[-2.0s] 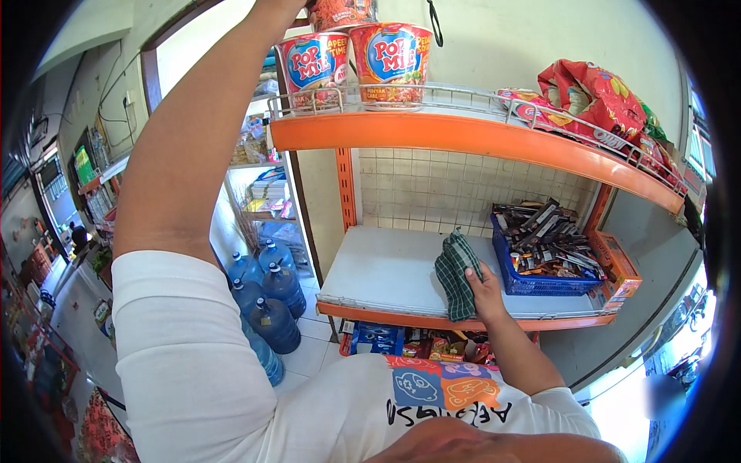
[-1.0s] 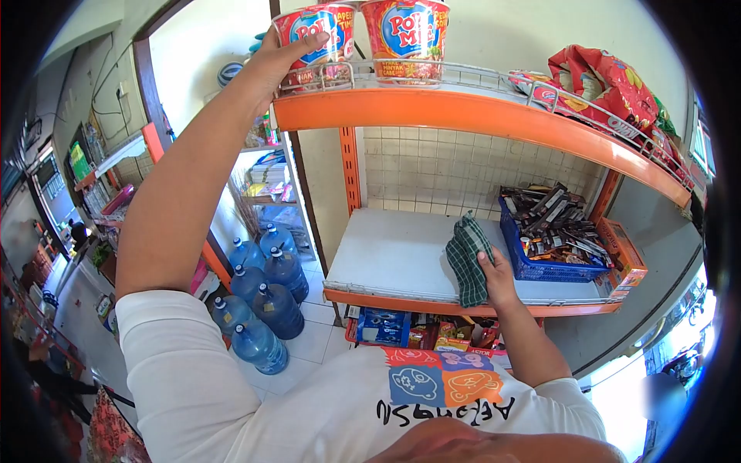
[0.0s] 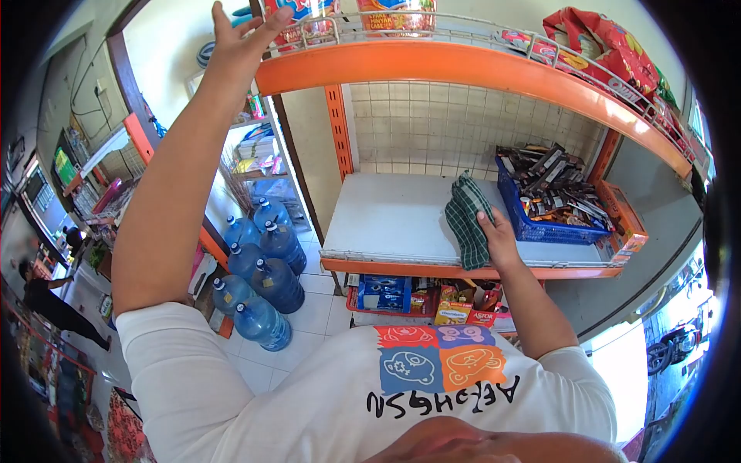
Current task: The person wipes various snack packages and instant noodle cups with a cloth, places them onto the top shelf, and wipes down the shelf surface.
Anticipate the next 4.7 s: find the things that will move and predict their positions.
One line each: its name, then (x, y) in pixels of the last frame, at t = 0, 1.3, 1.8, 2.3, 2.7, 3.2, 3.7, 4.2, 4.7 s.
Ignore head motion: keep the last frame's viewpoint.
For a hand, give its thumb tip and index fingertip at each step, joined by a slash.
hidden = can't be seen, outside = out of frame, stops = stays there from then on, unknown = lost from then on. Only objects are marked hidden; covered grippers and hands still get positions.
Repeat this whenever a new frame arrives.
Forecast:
green checkered cloth: (468, 220) (459, 185) (297, 229) (326, 229) (328, 321) (462, 307) (481, 289) (457, 287) (435, 284)
left hand: (281, 13)/(221, 12) (302, 282)/(292, 263) (317, 337)/(319, 327) (320, 340)/(325, 328) (345, 335)/(352, 319) (423, 340)/(411, 331) (417, 356)/(416, 354) (382, 363)/(383, 361) (373, 369)/(373, 368)
right hand: (479, 212)/(470, 207) (457, 184)/(465, 177) (304, 227)/(302, 220) (335, 228)/(336, 222) (349, 341)/(335, 324) (463, 311)/(464, 301) (477, 275)/(478, 264) (429, 266)/(434, 256) (439, 270)/(436, 268)

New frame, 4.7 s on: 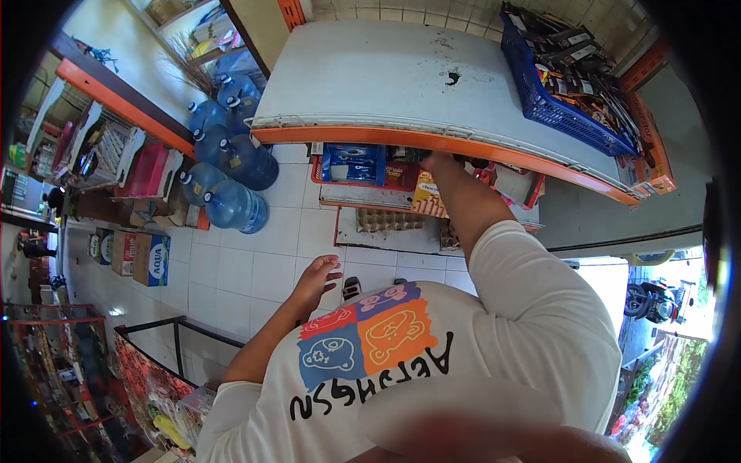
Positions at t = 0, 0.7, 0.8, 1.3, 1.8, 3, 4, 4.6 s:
green checkered cloth: (415, 155) (424, 168) (418, 171) (424, 216) (438, 207) (419, 220) (387, 217) (406, 228)
strip of dark Chitato chip packets: hidden hidden (389, 159) (401, 163) (354, 163) (362, 207) (366, 181) (370, 184)
left hand: (334, 263)/(336, 260) (375, 183)/(368, 186) (388, 157)/(382, 165) (388, 134)/(396, 140) (329, 137)/(351, 133) (310, 250)/(314, 246) (372, 162)/(350, 159) (363, 140)/(363, 124)
right hand: (419, 138)/(416, 135) (432, 158)/(429, 148) (430, 175)/(423, 157) (443, 222)/(425, 202) (456, 207)/(443, 192) (427, 197)/(409, 194) (384, 193)/(380, 196) (409, 204)/(402, 209)

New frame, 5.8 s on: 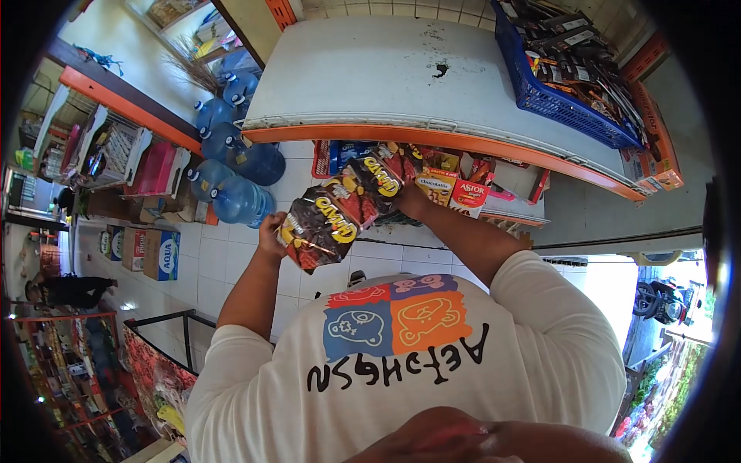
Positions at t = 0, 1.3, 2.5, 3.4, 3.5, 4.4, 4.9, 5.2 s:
green checkered cloth: (396, 216) (419, 249) (516, 225) (549, 238) (546, 205) (334, 239) (269, 263) (257, 217)
strip of dark Chitato chip packets: (342, 206) (374, 230) (520, 235) (481, 218) (468, 212) (289, 208) (219, 222) (205, 245)
left hand: (278, 216)/(284, 223) (363, 217)/(359, 183) (515, 252)/(519, 178) (437, 227)/(436, 167) (439, 288)/(460, 231) (290, 231)/(322, 205) (205, 239)/(236, 209) (162, 255)/(180, 219)
right hand: (390, 204)/(398, 186) (407, 251)/(397, 233) (518, 275)/(505, 278) (525, 237)/(533, 180) (519, 214)/(530, 160) (373, 273)/(314, 277) (316, 271)/(261, 286) (253, 241)/(253, 188)

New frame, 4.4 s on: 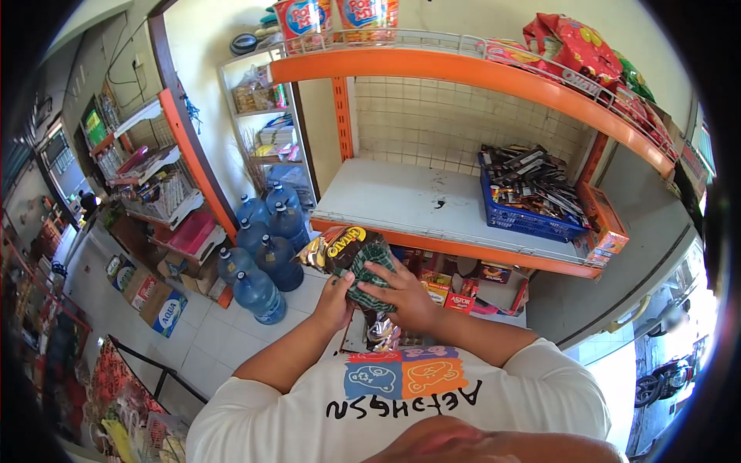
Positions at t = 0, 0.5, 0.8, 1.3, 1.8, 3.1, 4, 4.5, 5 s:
green checkered cloth: (370, 275) (319, 296) (317, 268) (277, 244) (260, 279) (268, 244) (277, 279) (264, 246) (244, 280)
strip of dark Chitato chip packets: (345, 260) (292, 262) (273, 275) (252, 274) (238, 266) (253, 292) (238, 285) (258, 288) (238, 283)
left hand: (344, 271)/(362, 265) (279, 269)/(306, 258) (237, 269)/(260, 252) (269, 306)/(273, 283) (233, 269)/(259, 258) (226, 277)/(247, 270) (219, 277)/(230, 267) (239, 281)/(259, 274) (214, 281)/(252, 267)
right hand: (387, 308)/(359, 288) (346, 312)/(313, 304) (314, 277)/(315, 252) (274, 260)/(279, 232) (273, 298)/(251, 277) (264, 263)/(269, 242) (265, 283)/(262, 271) (265, 266)/(263, 240) (266, 298)/(241, 287)

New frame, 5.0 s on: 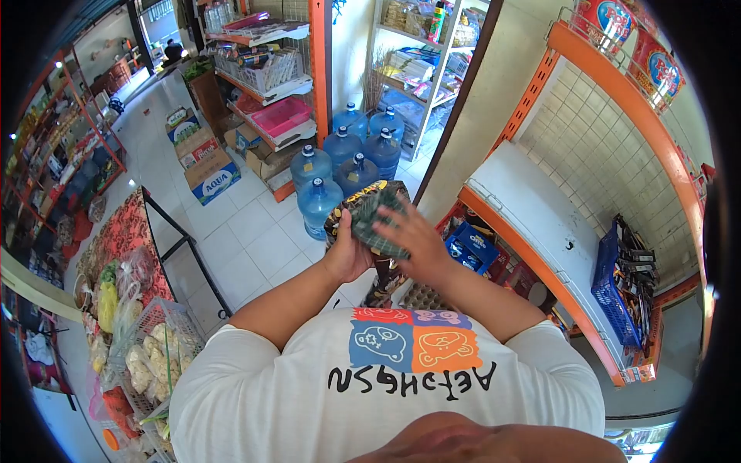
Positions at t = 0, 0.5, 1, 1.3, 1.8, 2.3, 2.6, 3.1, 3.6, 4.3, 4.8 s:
green checkered cloth: (377, 222) (396, 232) (433, 212) (432, 245) (422, 197) (383, 238) (404, 216) (382, 253) (439, 238) (413, 217) (427, 212)
strip of dark Chitato chip packets: (366, 220) (356, 204) (374, 224) (384, 232) (389, 250) (364, 230) (379, 243) (390, 220) (392, 235) (397, 248) (394, 230)
left hand: (339, 206)/(388, 208) (348, 198)/(382, 198) (350, 205)/(375, 197) (352, 192)/(381, 194) (366, 218)/(395, 223) (356, 210)/(396, 212) (364, 210)/(401, 209) (370, 206)/(397, 211) (360, 194)/(387, 198) (365, 207)/(406, 214) (367, 193)/(402, 193)
right hand: (392, 255)/(373, 230) (399, 252)/(393, 227) (415, 238)/(433, 210) (419, 240)/(411, 221) (420, 219)/(425, 190) (389, 262)/(377, 239) (402, 247)/(399, 217) (397, 273)/(385, 251) (421, 240)/(419, 216) (411, 246)/(408, 215) (416, 237)/(424, 207)

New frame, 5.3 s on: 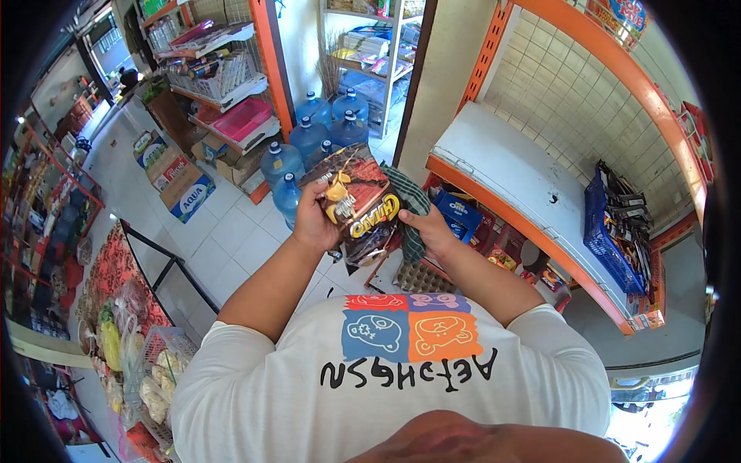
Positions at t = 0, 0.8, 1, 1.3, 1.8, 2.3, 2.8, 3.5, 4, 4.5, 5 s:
green checkered cloth: (409, 208) (368, 218) (352, 239) (381, 230) (413, 199) (418, 184) (380, 218) (520, 180) stops
strip of dark Chitato chip packets: (360, 204) (365, 241) (365, 211) (356, 207) (363, 217) (386, 231) (374, 246) (354, 199) (382, 189) (356, 180) (363, 219)
left hand: (322, 178)/(349, 167) (326, 188)/(378, 196) (332, 184)/(376, 194) (330, 183)/(362, 181) (326, 184)/(359, 181) (344, 208)/(390, 217) (353, 193)/(387, 207) (329, 138)/(361, 152) (360, 185)/(349, 160) (338, 168)/(356, 167) (371, 216)/(361, 188)
right hand: (399, 209)/(396, 190) (383, 253)/(357, 229) (383, 266)/(349, 257) (397, 259)/(372, 248) (401, 215)/(413, 187) (402, 201)/(408, 181) (401, 248)/(370, 230) (457, 194)/(468, 155) (401, 154)/(388, 153) (359, 206)/(374, 190) (433, 162)/(426, 173)

